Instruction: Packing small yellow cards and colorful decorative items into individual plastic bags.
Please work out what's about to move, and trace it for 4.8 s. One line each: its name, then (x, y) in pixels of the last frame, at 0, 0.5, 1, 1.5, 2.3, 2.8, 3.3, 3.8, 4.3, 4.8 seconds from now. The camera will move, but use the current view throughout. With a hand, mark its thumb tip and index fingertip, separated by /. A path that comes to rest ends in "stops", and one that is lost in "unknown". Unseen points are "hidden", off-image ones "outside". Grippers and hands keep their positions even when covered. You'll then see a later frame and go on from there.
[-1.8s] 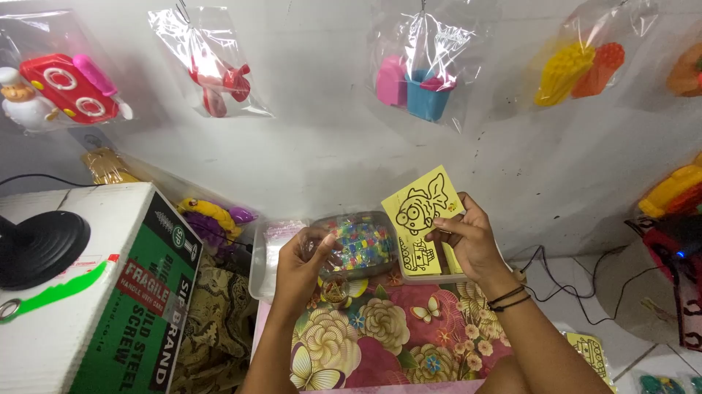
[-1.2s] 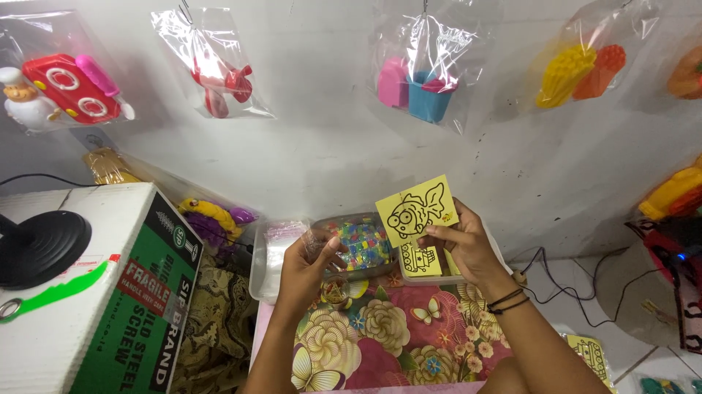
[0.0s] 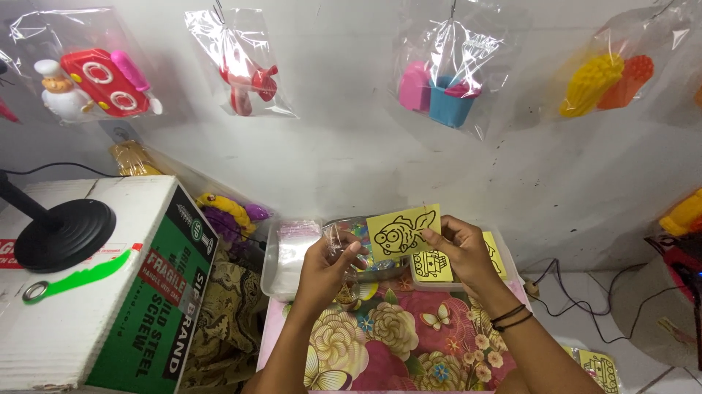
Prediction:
yellow fish picture card: (404, 232) (388, 236) (380, 242) (373, 246) (369, 249) (367, 248) (365, 247) (358, 241) stops
clear plastic bag: (351, 241) (357, 241) (375, 241) (388, 242) (385, 245) (387, 243) (385, 241) (379, 237) (377, 237) (372, 239)
left hand: (356, 244)/(357, 244) (358, 250)/(355, 247) (363, 252)/(358, 257) (361, 251)/(356, 253) (367, 257)/(362, 253) (364, 253)/(359, 247) (363, 252)/(360, 245) (355, 244)/(351, 240) stops
right hand: (428, 234)/(429, 242) (424, 235)/(424, 227) (423, 236)/(416, 234) (422, 242)/(410, 236) (419, 246)/(407, 239) (425, 233)/(407, 238) (421, 238)/(403, 236) (416, 243)/(402, 250) stops

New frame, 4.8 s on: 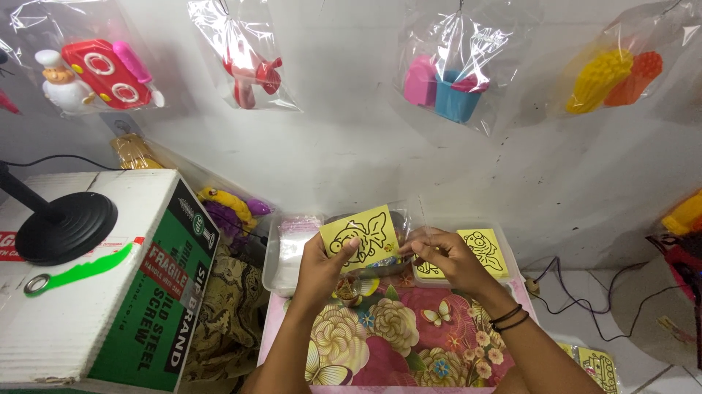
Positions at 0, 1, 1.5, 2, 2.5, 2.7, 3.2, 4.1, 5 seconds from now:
yellow fish picture card: (360, 238) (333, 228) (338, 232) (339, 232) (341, 233) (341, 233) (342, 234) (356, 242) (374, 253)
clear plastic bag: (373, 235) (342, 224) (348, 228) (349, 228) (351, 229) (350, 229) (352, 230) (382, 235) (395, 246)
left hand: (355, 240)/(352, 236) (328, 234)/(325, 229) (336, 237)/(332, 231) (335, 237)/(333, 231) (337, 237)/(335, 231) (337, 237)/(336, 230) (339, 239)/(335, 231) (352, 245)/(351, 238) (366, 254)/(366, 250)
right hand: (415, 244)/(402, 250) (401, 268)/(388, 252) (390, 280)/(383, 268) (394, 281)/(386, 269) (399, 268)/(391, 263) (405, 265)/(398, 263) (415, 249)/(412, 249) (453, 213)/(451, 208) (440, 224)/(443, 216)

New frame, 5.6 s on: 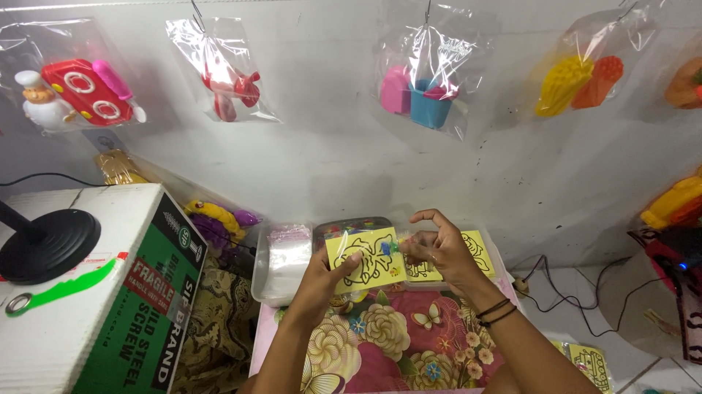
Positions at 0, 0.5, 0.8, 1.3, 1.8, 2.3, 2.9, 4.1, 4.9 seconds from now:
yellow fish picture card: (366, 259) (371, 269) (375, 269) (379, 275) stops
clear plastic bag: (383, 256) (386, 266) (390, 266) (393, 272) stops
strip of small colorful pieces: (394, 247) (397, 259) (398, 259) (389, 262) (383, 262) (378, 260) (376, 260) (365, 263) (362, 263)
left hand: (356, 258)/(358, 254) (366, 265)/(360, 267) (369, 272)/(365, 272) (379, 275)/(375, 275) (374, 272)/(367, 278) (377, 274)/(371, 279) (375, 277)/(373, 274) (377, 280)/(377, 271) (377, 276)/(376, 265)
right hand: (404, 248)/(410, 223) (399, 263)/(415, 265) (403, 260)/(404, 250) (390, 266)/(407, 266) (400, 264)/(402, 267) (396, 265)/(403, 266) (392, 260)/(393, 260) (388, 265)/(390, 267) (387, 266)/(394, 271)

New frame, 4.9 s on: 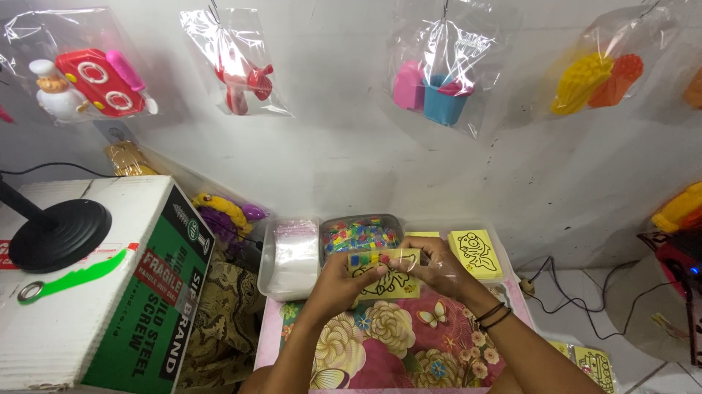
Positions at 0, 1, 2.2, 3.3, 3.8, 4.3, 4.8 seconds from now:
yellow fish picture card: (384, 275) (331, 233) (343, 242) (348, 244) stops
clear plastic bag: (399, 273) (344, 225) (352, 238) (357, 240) (358, 241) (358, 238) (363, 242)
strip of small colorful pieces: (369, 258) (311, 230) (333, 238) (336, 241) stops
left hand: (383, 272)/(382, 261) (325, 229)/(326, 231) (347, 243)/(342, 245) (349, 247)/(346, 246) (351, 247)/(346, 247) (351, 244)/(346, 249) (357, 247)/(350, 254)
right hand: (394, 262)/(401, 267) (372, 288)/(363, 275) (355, 308)/(350, 295) (359, 306)/(352, 296) (358, 301)/(353, 296) (364, 294)/(362, 292) (378, 302)/(381, 303)

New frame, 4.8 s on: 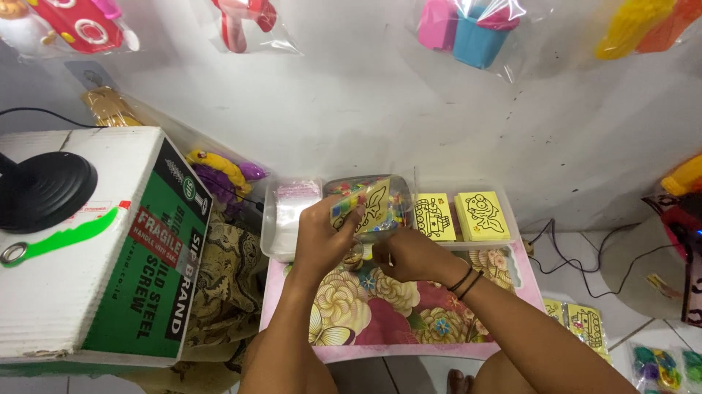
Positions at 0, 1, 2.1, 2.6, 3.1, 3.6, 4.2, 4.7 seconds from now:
yellow fish picture card: (361, 208) (359, 210) (363, 210) (357, 208) (342, 199) (354, 210) (362, 217) (382, 230)
clear plastic bag: (373, 205) (371, 205) (375, 206) (371, 203) (353, 189) (366, 200) (379, 211) (399, 226)
strip of small colorful pieces: (348, 204) (347, 205) (349, 208) (341, 205) (316, 196) (329, 198) (340, 203) (363, 215)
left hand: (367, 210)/(358, 218) (365, 215)/(357, 216) (367, 218)/(365, 206) (360, 213)/(356, 215) (334, 200)/(330, 197) (343, 206)/(340, 205) (355, 211)/(350, 210) (378, 227)/(371, 224)
right hand: (383, 267)/(386, 268) (392, 284)/(391, 282) (395, 289)/(391, 286) (393, 287)/(393, 286) (397, 255)/(396, 252) (456, 198)/(450, 198) (462, 198)/(455, 195) (429, 217)/(425, 211)

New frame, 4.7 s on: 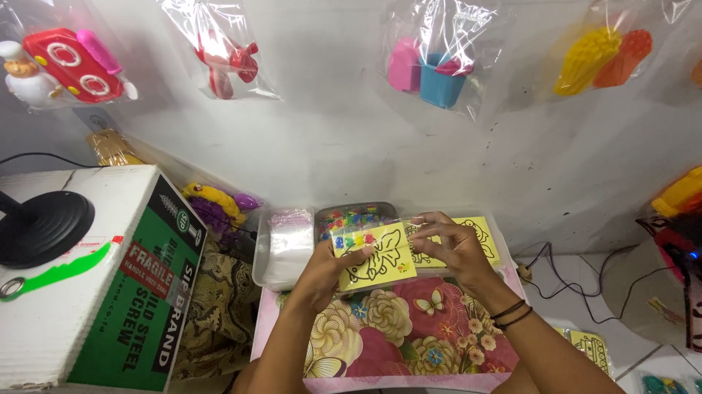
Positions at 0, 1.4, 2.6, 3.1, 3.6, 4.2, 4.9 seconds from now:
yellow fish picture card: (372, 255) (330, 231) (331, 232) (330, 232) (328, 233) (336, 236) (362, 252)
clear plastic bag: (387, 251) (342, 224) (343, 226) (342, 224) (340, 226) (350, 228) (378, 248)
strip of small colorful pieces: (353, 241) (309, 224) (311, 225) (311, 225) (309, 225) (314, 226) (343, 236)
left hand: (367, 253)/(362, 250) (331, 231)/(322, 235) (331, 233)/(326, 232) (330, 233)/(324, 234) (327, 233)/(324, 238) (333, 233)/(328, 234) (357, 249)/(354, 247)
right hand: (414, 241)/(411, 236) (398, 295)/(400, 294) (396, 305)/(386, 303) (400, 304)/(390, 303) (396, 301)/(378, 298) (399, 248)/(396, 246) (420, 243)/(419, 236)

